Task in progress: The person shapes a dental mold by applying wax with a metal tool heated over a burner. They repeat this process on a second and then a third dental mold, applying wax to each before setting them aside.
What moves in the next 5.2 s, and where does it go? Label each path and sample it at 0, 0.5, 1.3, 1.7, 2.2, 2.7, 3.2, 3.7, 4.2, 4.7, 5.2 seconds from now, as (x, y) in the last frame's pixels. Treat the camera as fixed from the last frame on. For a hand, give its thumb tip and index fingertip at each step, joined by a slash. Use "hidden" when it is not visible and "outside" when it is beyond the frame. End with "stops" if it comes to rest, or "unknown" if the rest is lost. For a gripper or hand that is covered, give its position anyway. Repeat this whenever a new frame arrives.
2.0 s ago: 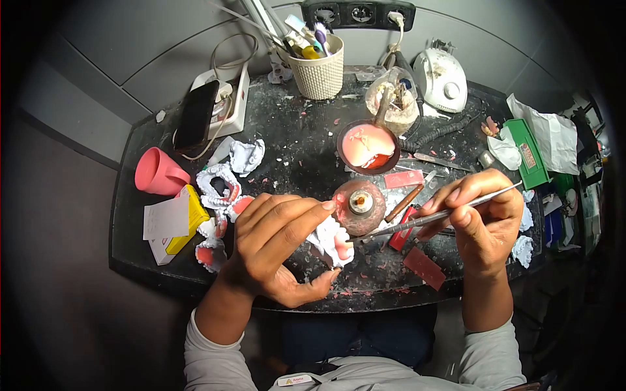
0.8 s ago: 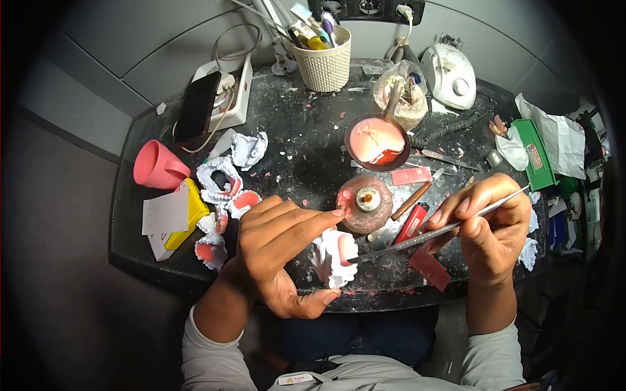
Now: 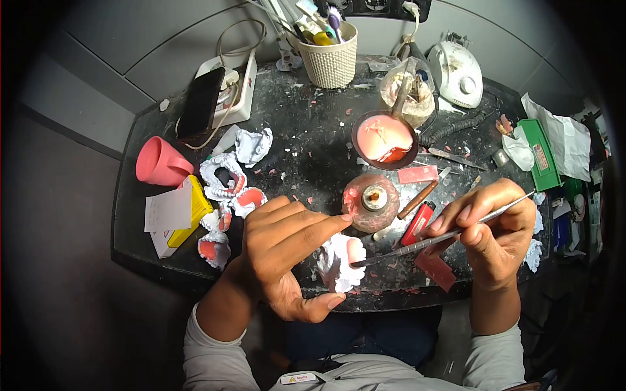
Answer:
white dental mold with pink wax: (341, 263) (341, 263) (338, 265) (336, 266) (342, 268) (347, 260) (334, 209) (342, 217) (344, 223) stops
long metal wax tool: (445, 237) (445, 239) (444, 240) (445, 242) (449, 203) (461, 162) (467, 158) (450, 189) (445, 201) (446, 201) (446, 207)
left hand: (338, 289)/(339, 217) (338, 290)/(338, 219) (338, 294)/(335, 224) (337, 294)/(334, 225) (345, 298)/(340, 225) (345, 268)/(331, 214) (322, 223)/(323, 171) (331, 235)/(328, 186) (338, 240)/(329, 187) (334, 242)/(330, 190) (335, 244)/(327, 189)
right hand: (476, 225)/(472, 208) (467, 228)/(466, 216) (465, 229)/(464, 221) (468, 230)/(464, 224) (465, 189)/(460, 180) (486, 153)/(479, 140) (489, 154)/(486, 141) (474, 177)/(472, 165) (460, 197)/(460, 182) (459, 198)/(460, 183) (462, 203)/(462, 190)

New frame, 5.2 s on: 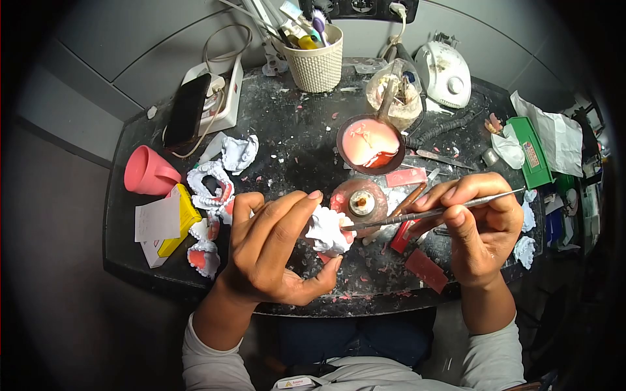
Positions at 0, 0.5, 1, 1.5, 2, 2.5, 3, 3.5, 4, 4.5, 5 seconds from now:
white dental mold with pink wax: (331, 231) (332, 233) (332, 234) (333, 234) (333, 235) (335, 240) (326, 274) (303, 197) (262, 221) (257, 226) (298, 203)
long metal wax tool: (434, 212) (436, 209) (436, 209) (439, 207) (439, 207) (447, 205) (462, 169) (453, 172) (403, 218) (411, 220) (418, 215)
left hand: (323, 251)/(312, 197) (332, 256)/(313, 194) (334, 258)/(315, 195) (328, 258)/(315, 195) (331, 259)/(316, 197) (336, 262)/(319, 199) (338, 294)/(312, 229) (311, 217)/(283, 164) (281, 232)/(235, 195) (273, 229)/(225, 206) (300, 208)/(288, 201)
right hand: (450, 208)/(451, 194) (454, 205)/(453, 190) (455, 206)/(453, 191) (459, 201)/(457, 186) (459, 199)/(456, 186) (477, 194)/(472, 180) (491, 154)/(480, 148) (460, 145)/(454, 158) (398, 194)/(409, 209) (412, 207)/(415, 207) (412, 202)/(428, 215)

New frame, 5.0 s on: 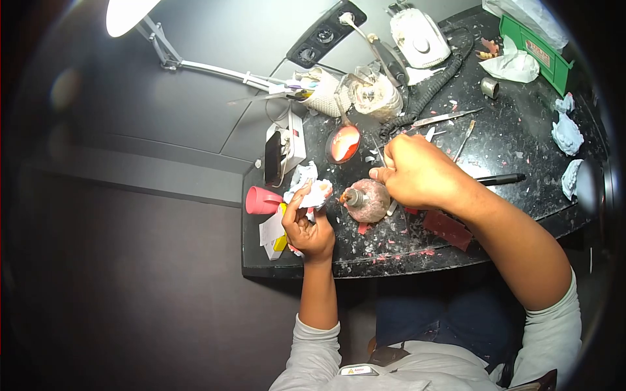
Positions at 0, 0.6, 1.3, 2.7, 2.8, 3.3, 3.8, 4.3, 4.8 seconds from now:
white dental mold with pink wax: (313, 194) (320, 205) (303, 207) (300, 262) (298, 274) (297, 290) (300, 274) (276, 175) (273, 179)
long metal wax tool: (389, 178) (389, 177) (388, 179) (392, 182) (393, 184) (396, 188) (396, 189) (410, 148) (413, 133)
left hand: (322, 196)/(299, 193) (327, 207)/(304, 207) (311, 211)/(289, 203) (286, 272)/(286, 228) (286, 293)/(286, 236) (282, 316)/(291, 250) (286, 289)/(286, 244) (277, 183)/(265, 172) (286, 177)/(259, 183)
right hand: (375, 170)/(402, 175) (377, 177)/(400, 174) (378, 172)/(402, 174) (377, 176)/(405, 178) (377, 175)/(404, 179) (377, 174)/(403, 181) (378, 176)/(405, 181) (394, 137)/(417, 141) (397, 124)/(420, 128)

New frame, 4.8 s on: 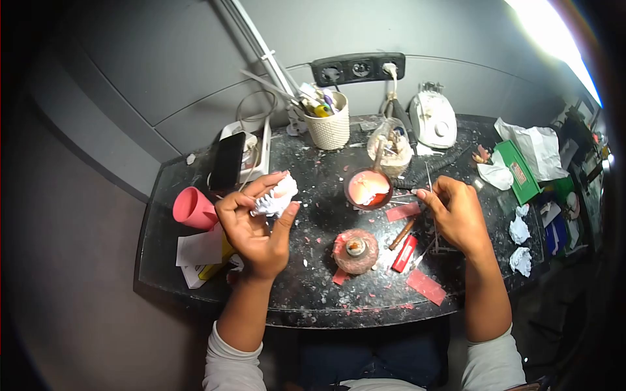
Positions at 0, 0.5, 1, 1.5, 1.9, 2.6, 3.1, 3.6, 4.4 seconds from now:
white dental mold with pink wax: (277, 197) (284, 230) (282, 238) (298, 242) (327, 291) (310, 245) (328, 248) (331, 253) (325, 242)
long metal wax tool: (432, 203) (425, 213) (428, 209) (450, 179) (429, 188) (418, 211) (428, 242) (422, 243) (425, 194)
left hand: (294, 201)/(254, 195) (304, 230)/(258, 236) (305, 240)/(253, 241) (288, 263)/(286, 219) (320, 308)/(339, 279) (306, 265)/(295, 218) (327, 269)/(312, 220) (329, 278)/(316, 226) (324, 261)/(309, 215)
right hand: (422, 191)/(438, 201) (417, 197)/(431, 207) (422, 193)/(433, 210) (454, 173)/(455, 168) (437, 184)/(436, 178) (424, 208)/(424, 204) (434, 243)/(444, 229) (425, 245)/(437, 232) (434, 191)/(433, 185)

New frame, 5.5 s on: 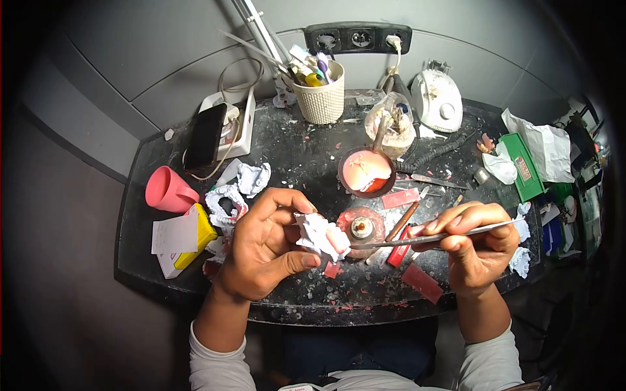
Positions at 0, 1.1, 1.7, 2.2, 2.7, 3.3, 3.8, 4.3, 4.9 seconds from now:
white dental mold with pink wax: (323, 238) (322, 239) (310, 266) (309, 269) (309, 267) (309, 266) (308, 267) (307, 263) (295, 214)
long metal wax tool: (435, 238) (436, 241) (428, 200) (427, 201) (427, 202) (427, 202) (426, 202) hidden hidden
left hand: (320, 259)/(309, 204) (318, 259)/(308, 205) (302, 293)/(300, 225) (303, 296)/(298, 228) (304, 295)/(298, 227) (303, 295)/(298, 227) (302, 296)/(296, 227) (299, 293)/(293, 222) (281, 222)/(281, 186)
right hand: (445, 236)/(454, 223) (441, 239)/(450, 228) (426, 191)/(428, 197) stops

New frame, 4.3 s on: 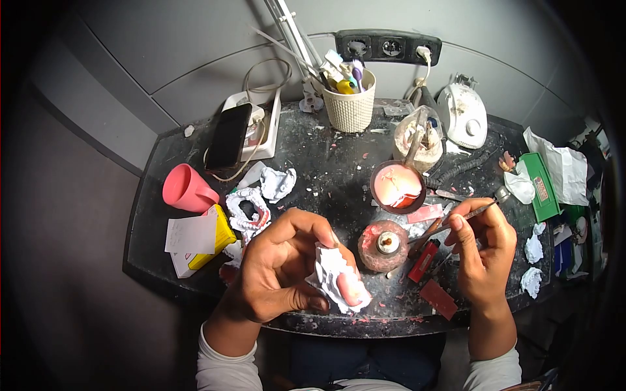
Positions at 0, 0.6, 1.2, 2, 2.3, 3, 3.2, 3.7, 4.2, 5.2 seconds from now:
white dental mold with pink wax: (339, 279) (328, 227) (328, 245) (328, 262) (328, 262) (329, 253) (330, 245) (335, 242) (302, 213) (310, 228)
long metal wax tool: hidden hidden (459, 222) (459, 221) (456, 224) (450, 230) (453, 242) (457, 246) stops
cigarette: hidden hidden hidden hidden hidden hidden hidden hidden (530, 289) (589, 172)
left hand: (329, 308)/(327, 236) (316, 236)/(313, 196) (318, 272)/(307, 204) (321, 301)/(304, 219) (322, 302)/(304, 219) (329, 285)/(304, 213) (327, 275)/(302, 205) (332, 267)/(325, 189) (296, 226)/(297, 184) (325, 251)/(291, 207)

